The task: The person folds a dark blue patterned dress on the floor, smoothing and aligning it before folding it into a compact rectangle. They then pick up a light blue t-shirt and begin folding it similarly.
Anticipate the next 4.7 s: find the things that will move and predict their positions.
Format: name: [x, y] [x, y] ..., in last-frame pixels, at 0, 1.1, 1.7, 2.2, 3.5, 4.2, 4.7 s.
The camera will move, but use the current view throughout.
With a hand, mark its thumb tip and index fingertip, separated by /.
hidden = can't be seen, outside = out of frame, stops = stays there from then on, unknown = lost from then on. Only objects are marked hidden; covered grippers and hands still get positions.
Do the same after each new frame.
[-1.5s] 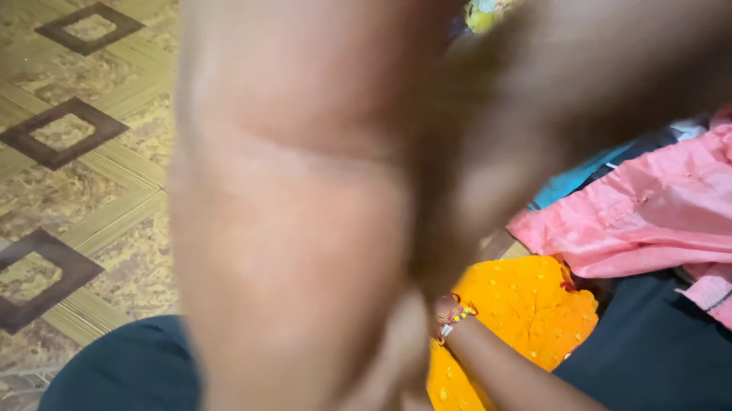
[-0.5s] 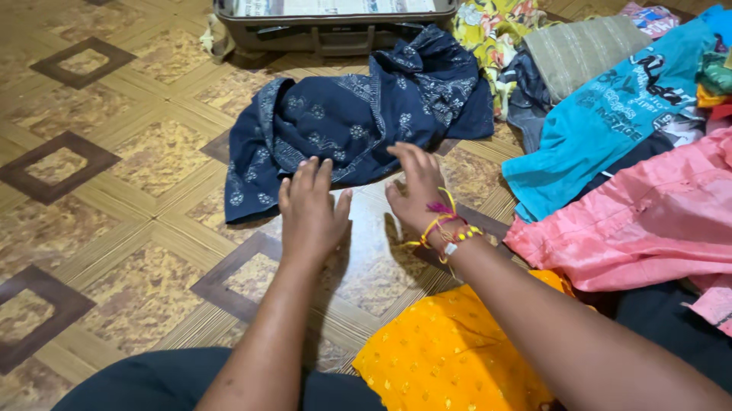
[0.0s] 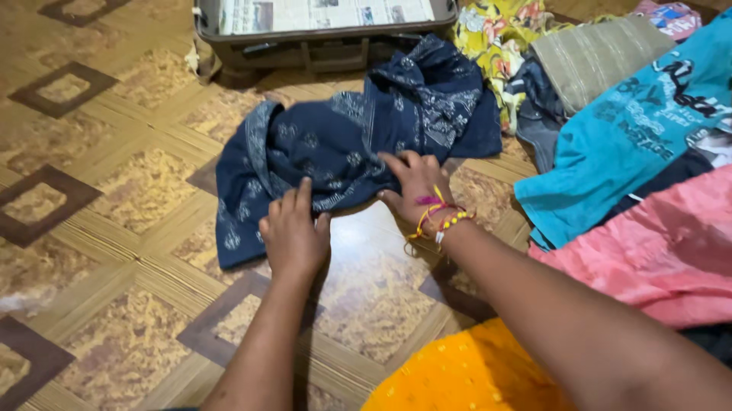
dark blue patterned dress: [349, 146] [370, 224] [331, 237] [309, 198] [293, 160] [271, 195] [293, 200]
left hand: [324, 218]/[307, 183] [311, 276]/[298, 268] [192, 238]/[196, 203] outside outside [377, 255]/[358, 213] [321, 242]/[299, 207]
right hand: [380, 198]/[382, 155] [412, 282]/[423, 251] [432, 246]/[414, 215] [694, 20]/outside [567, 235]/[551, 200] [491, 255]/[499, 247] [476, 297]/[481, 261]

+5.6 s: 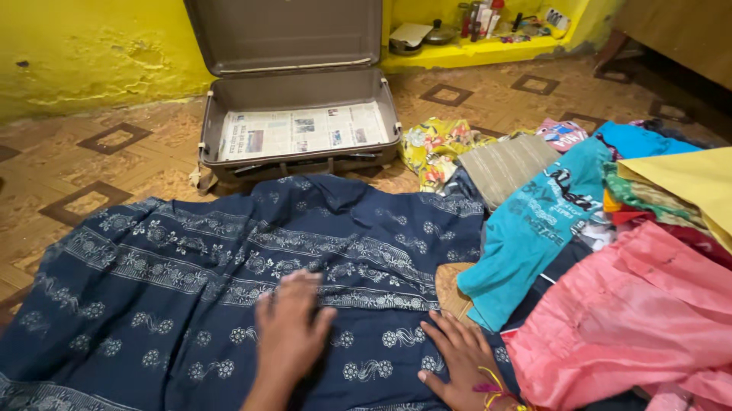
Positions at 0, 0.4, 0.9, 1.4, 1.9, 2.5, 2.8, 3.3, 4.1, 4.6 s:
dark blue patterned dress: [257, 285] [259, 286] [259, 286] [245, 284] [243, 282] [245, 284] [246, 295] [279, 297] [264, 288] [272, 288]
left hand: [327, 314]/[309, 280] [346, 337]/[323, 297] [333, 269]/[319, 241] [281, 275]/[251, 262] [305, 226]/[288, 204] [320, 303]/[297, 277] [348, 311]/[322, 275] [142, 367]/[116, 339] [147, 350]/[136, 351] [173, 339]/[166, 318]
right hand: [421, 373]/[424, 318] [404, 291]/[411, 260] [405, 268]/[416, 238] [387, 257]/[394, 226] [366, 254]/[373, 220] [372, 276]/[375, 246] [393, 330]/[395, 288] [323, 356]/[311, 324] [307, 367]/[293, 325] [304, 367]/[292, 325]

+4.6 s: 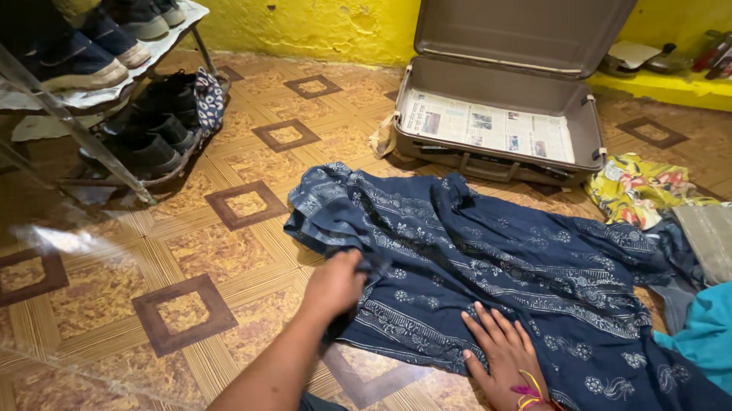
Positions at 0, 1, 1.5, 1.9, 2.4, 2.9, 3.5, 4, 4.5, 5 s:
dark blue patterned dress: [457, 268] [437, 268] [430, 270] [425, 274] [422, 269] [421, 264] [418, 263] [417, 264] stops
left hand: [362, 275]/[360, 256] [160, 297]/[128, 303] [239, 295]/[215, 269] [242, 302]/[211, 279] [221, 282]/[203, 261] [194, 334]/[166, 321] [141, 336]/[127, 341] [132, 332]/[119, 340] [198, 320]/[178, 298] [202, 300]/[181, 275]
right hand: [467, 353]/[465, 310] [460, 376]/[456, 326] [455, 388]/[458, 339] [408, 338]/[418, 298] [394, 336]/[404, 285] stops

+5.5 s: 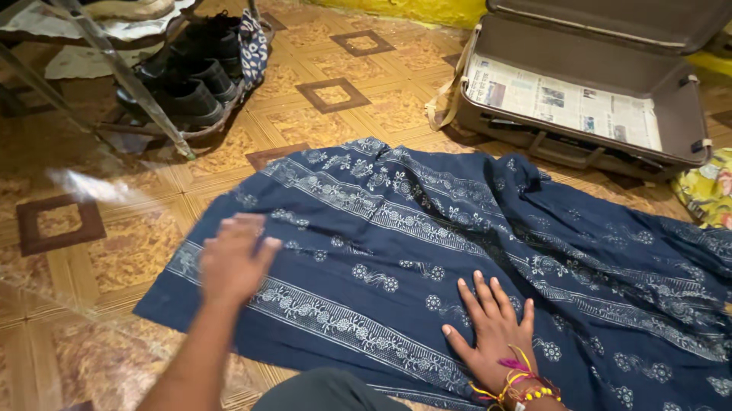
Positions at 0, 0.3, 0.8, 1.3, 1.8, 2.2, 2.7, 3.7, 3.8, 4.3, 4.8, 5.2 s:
dark blue patterned dress: [475, 260] [471, 257] [469, 242] [471, 237] [456, 243] [462, 258] [458, 254] [454, 247] [455, 248] [467, 260] [457, 254] [458, 254]
left hand: [282, 244]/[265, 214] [254, 236]/[234, 210] [375, 265]/[375, 232] [284, 198]/[265, 172] [323, 204]/[314, 178] [371, 226]/[358, 193] [371, 237]/[352, 202] [438, 262]/[425, 222] [436, 262]/[424, 222] [413, 269]/[403, 232] [436, 282]/[430, 238] [412, 274]/[404, 232]
right hand: [446, 329]/[461, 277] [443, 287]/[463, 258] [441, 271]/[453, 227] [442, 269]/[454, 226] [443, 273]/[457, 233] [565, 304]/[566, 281] [652, 317]/[675, 287] [677, 360]/[692, 328] [683, 364]/[697, 331] outside/[664, 387] [605, 363]/[635, 322] [618, 363]/[651, 335]

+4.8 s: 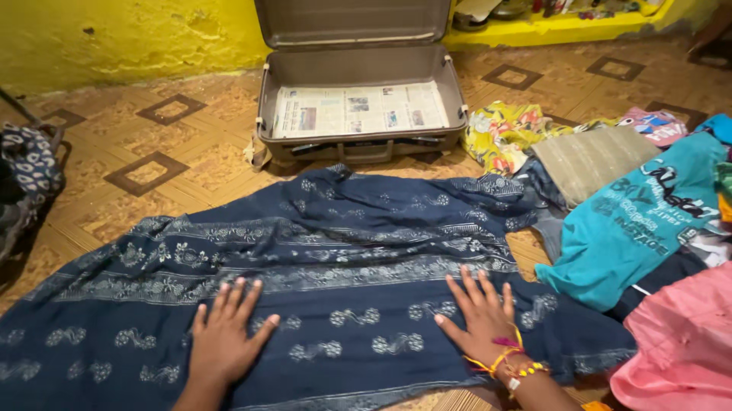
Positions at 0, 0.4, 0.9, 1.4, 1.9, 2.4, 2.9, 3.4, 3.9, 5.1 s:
dark blue patterned dress: [280, 285] [279, 286] [280, 283] [278, 287] [276, 292] [278, 289] [272, 290] [279, 295] [278, 300] [262, 310]
left hand: [275, 321]/[257, 280] [254, 322]/[233, 285] [254, 322]/[232, 288] [295, 366]/[286, 336] [287, 394]/[299, 377] [290, 403]/[292, 373] [312, 356]/[298, 305] [312, 370]/[292, 309] [160, 393]/[136, 353] outside
right hand: [437, 319]/[447, 273] [443, 316]/[457, 279] [538, 318]/[546, 292] [507, 392]/[495, 343] [533, 375]/[514, 339] [539, 363]/[521, 335] [542, 348]/[527, 342] [428, 397]/[410, 349] [412, 394]/[389, 359] [386, 402]/[367, 387]

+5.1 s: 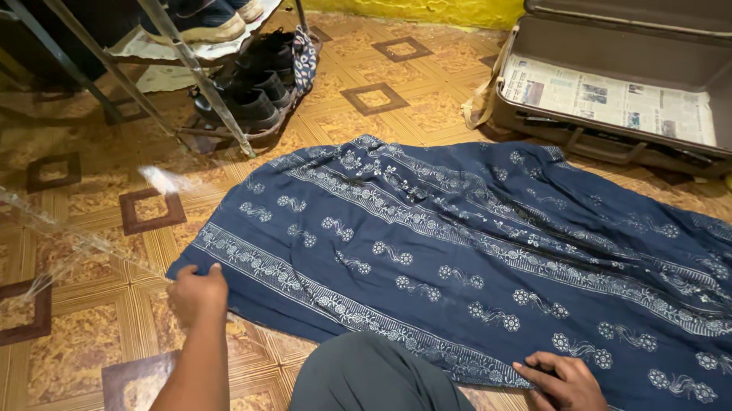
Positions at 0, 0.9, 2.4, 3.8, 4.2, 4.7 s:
dark blue patterned dress: [457, 251] [462, 253] [480, 249] [479, 252] [478, 251] [474, 247]
left hand: [216, 269]/[190, 270] [189, 263]/[188, 264] [276, 193]/[256, 176] [253, 228]/[242, 234] [247, 230]/[234, 236] [246, 230]/[234, 240]
right hand: [532, 391]/[520, 367] [535, 393]/[523, 369] [580, 314]/[581, 318] outside outside outside

